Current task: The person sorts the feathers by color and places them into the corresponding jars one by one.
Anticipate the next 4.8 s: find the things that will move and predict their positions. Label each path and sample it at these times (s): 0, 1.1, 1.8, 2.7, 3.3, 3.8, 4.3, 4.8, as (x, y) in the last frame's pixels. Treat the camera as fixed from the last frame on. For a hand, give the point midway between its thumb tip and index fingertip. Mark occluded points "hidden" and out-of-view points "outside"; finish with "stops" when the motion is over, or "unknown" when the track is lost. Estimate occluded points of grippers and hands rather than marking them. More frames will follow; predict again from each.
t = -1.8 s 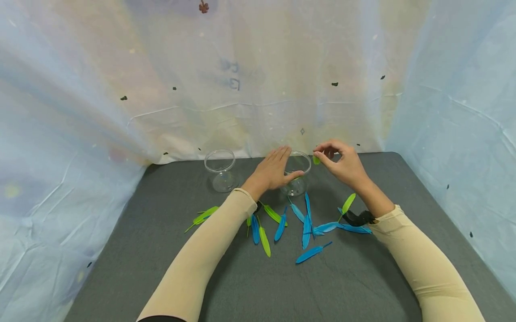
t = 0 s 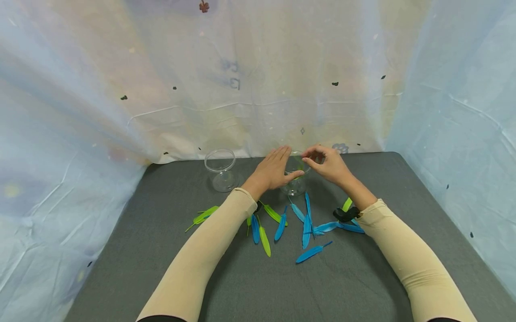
short green feather: (302, 165) (299, 180) stops
right hand: (300, 159) (320, 173) (326, 193) (335, 217) stops

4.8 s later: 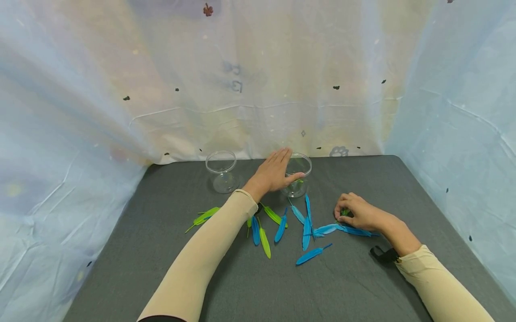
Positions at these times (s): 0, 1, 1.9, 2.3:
green feather: (344, 212) (338, 202) (333, 185) (327, 178)
right hand: (335, 220) (327, 206) (325, 185) (325, 177)

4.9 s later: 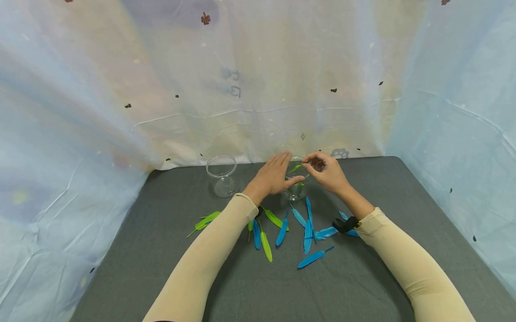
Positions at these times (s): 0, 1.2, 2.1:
green feather: (296, 168) (294, 184) hidden

